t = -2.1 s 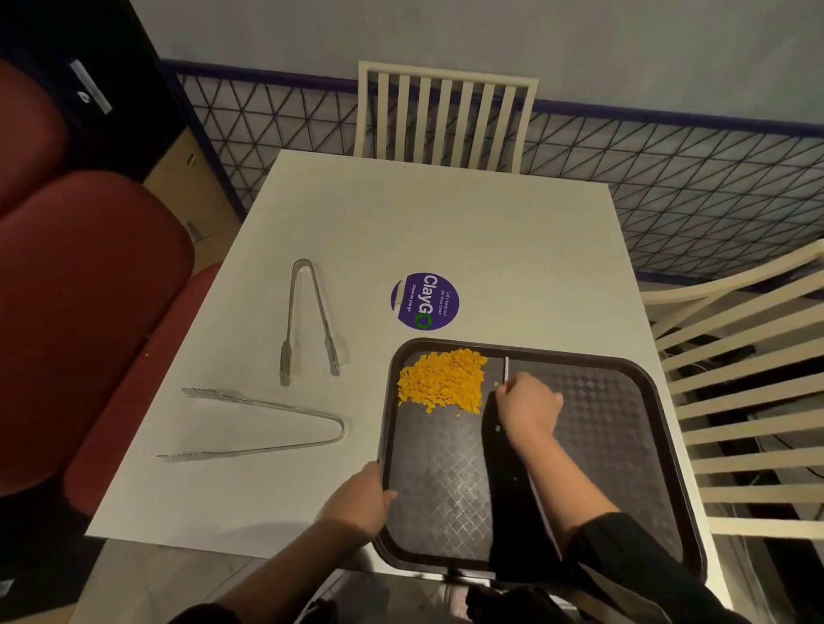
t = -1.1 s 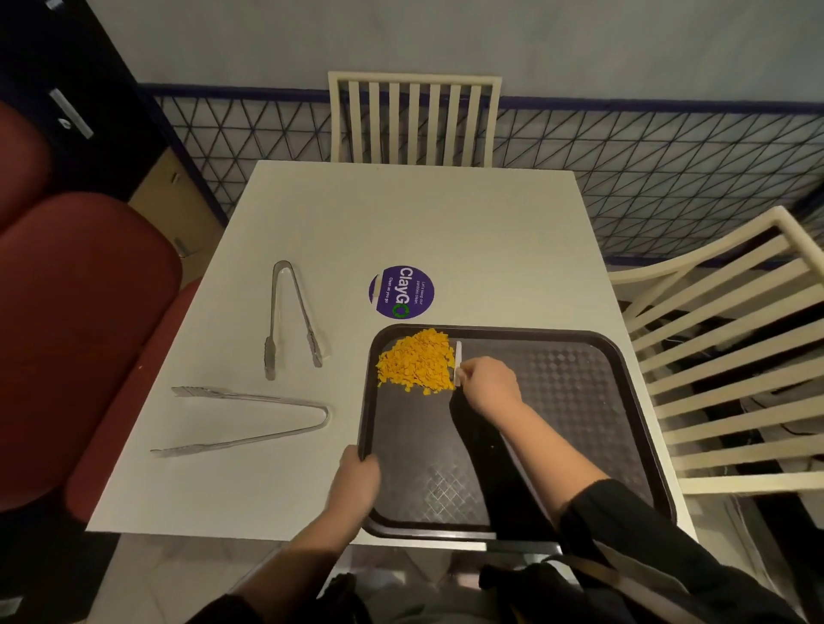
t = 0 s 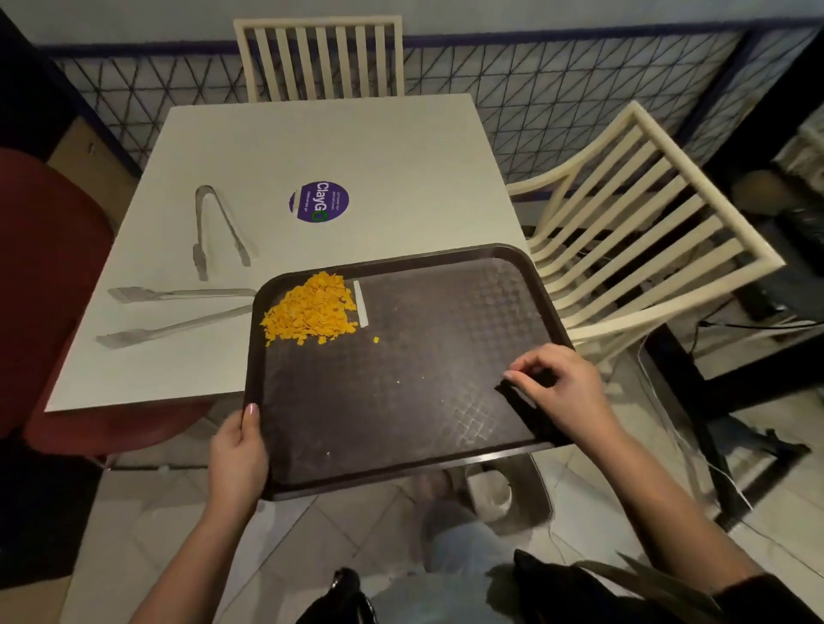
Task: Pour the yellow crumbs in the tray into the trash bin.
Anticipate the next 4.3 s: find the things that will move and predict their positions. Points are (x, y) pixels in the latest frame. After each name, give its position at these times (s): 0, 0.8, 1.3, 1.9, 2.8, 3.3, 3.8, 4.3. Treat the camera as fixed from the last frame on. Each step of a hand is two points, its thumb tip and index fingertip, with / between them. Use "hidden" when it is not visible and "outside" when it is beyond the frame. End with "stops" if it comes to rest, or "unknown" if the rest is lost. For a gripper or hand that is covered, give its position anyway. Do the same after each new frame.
dark brown plastic tray: (406, 367) (533, 534) (617, 558) (620, 560) (600, 528) (600, 527) (627, 531) (666, 554)
small white scraper: (360, 304) (460, 433) (530, 481) (548, 499) (514, 501) (494, 502) stops
pile of yellow crumbs: (312, 311) (426, 441) (509, 489) (528, 505) (509, 503) (509, 493) stops
left hand: (252, 405)/(265, 410) (381, 559)/(393, 565) outside/(504, 602) (517, 601)/(502, 585) (507, 585)/(508, 588) (516, 587)/(518, 593) (628, 540)/(619, 516) (608, 523)/(600, 497)
right hand: (507, 379)/(512, 377) (672, 521)/(657, 523) (726, 524)/(719, 527) (712, 540)/(710, 546) (675, 488)/(673, 492) (678, 501)/(668, 502) (703, 523)/(687, 487) (767, 558)/(732, 504)

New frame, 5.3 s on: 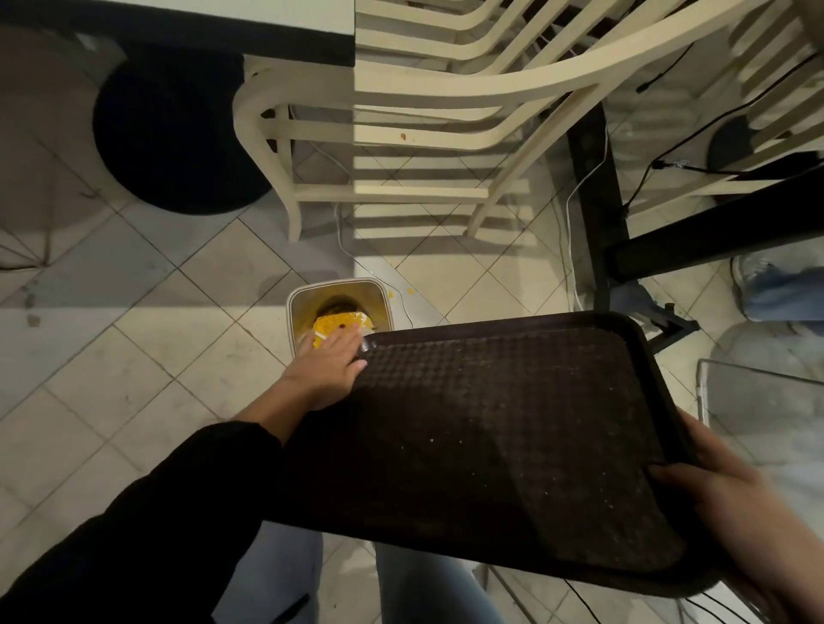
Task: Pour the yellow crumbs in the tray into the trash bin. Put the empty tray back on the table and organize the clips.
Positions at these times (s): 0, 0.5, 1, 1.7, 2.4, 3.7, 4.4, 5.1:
dark brown plastic tray: (496, 444) (494, 440) (479, 441) (486, 414) (330, 384) outside outside outside
left hand: (364, 358)/(362, 329) (380, 361)/(381, 333) (377, 368)/(376, 334) (353, 352)/(362, 344) outside/(36, 376) outside outside outside
right hand: (649, 486)/(637, 401) (648, 485)/(643, 393) (627, 481)/(620, 412) (618, 456)/(614, 381) (569, 448)/(577, 305) outside outside outside

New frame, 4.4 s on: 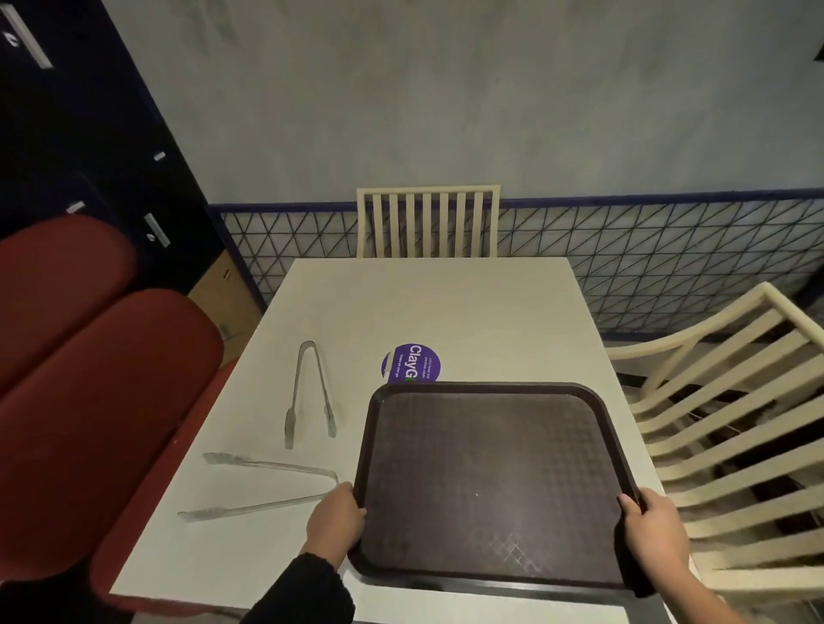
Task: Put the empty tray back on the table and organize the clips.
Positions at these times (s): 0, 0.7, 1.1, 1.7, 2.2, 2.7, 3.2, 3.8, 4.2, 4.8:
metal tongs: (310, 392) (310, 392) (310, 392) (305, 385) (307, 393) (439, 404) (519, 452) (512, 458) (515, 460) (519, 463)
metal tongs: (266, 484) (266, 484) (266, 484) (258, 480) (195, 456) (303, 407) (443, 441) (454, 451) stops
left hand: (368, 505)/(359, 502) (360, 464)/(343, 473) (294, 508)/(280, 446) (222, 496)/(249, 455) (170, 487)/(182, 458) (315, 416)/(299, 413) (467, 454)/(428, 445) (479, 464)/(431, 450) (481, 468)/(428, 452) (479, 472)/(431, 455)
right hand: (626, 498)/(625, 510) (572, 462)/(587, 441) (425, 436)/(432, 410) (281, 398)/(327, 369) (289, 411)/(326, 376) (398, 427)/(446, 403) (498, 477)/(543, 438) (484, 474)/(536, 434) (494, 483)/(540, 445) (498, 487)/(541, 450)

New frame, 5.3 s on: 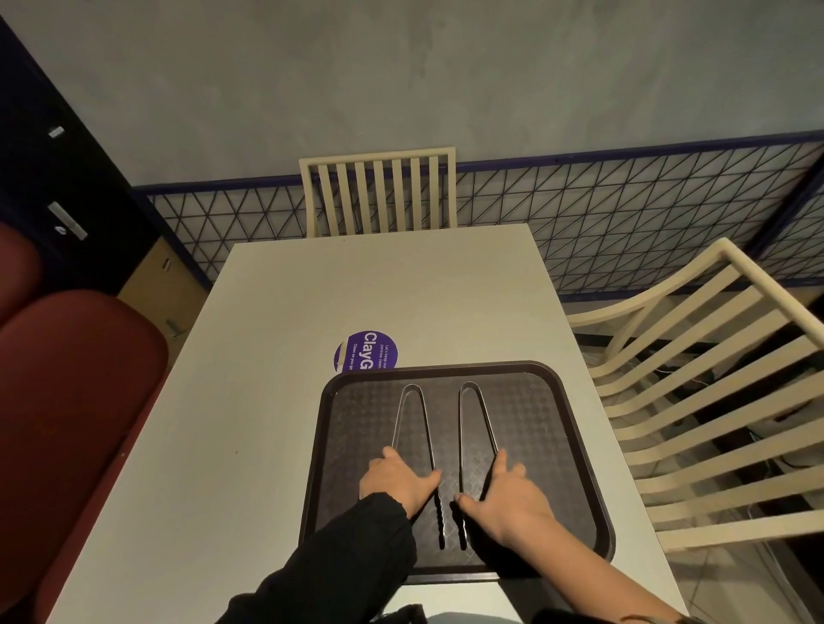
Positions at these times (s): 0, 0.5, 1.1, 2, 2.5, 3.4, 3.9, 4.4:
dark brown plastic tray: (452, 467) (452, 467) (453, 465) (384, 375) (376, 355) stops
metal tongs: (482, 453) (481, 455) (483, 461) (410, 371) (400, 351) stops
metal tongs: (412, 452) (414, 454) (411, 464) (349, 371) (340, 348) stops
left hand: (439, 468)/(389, 452) (440, 468)/(390, 452) (310, 487)/(291, 488) (263, 404)/(261, 411) (260, 378)/(256, 383) stops
right hand: (457, 486)/(503, 440) (455, 489)/(505, 443) (586, 491)/(605, 486) (496, 401)/(501, 396) (478, 376)/(485, 372) stops

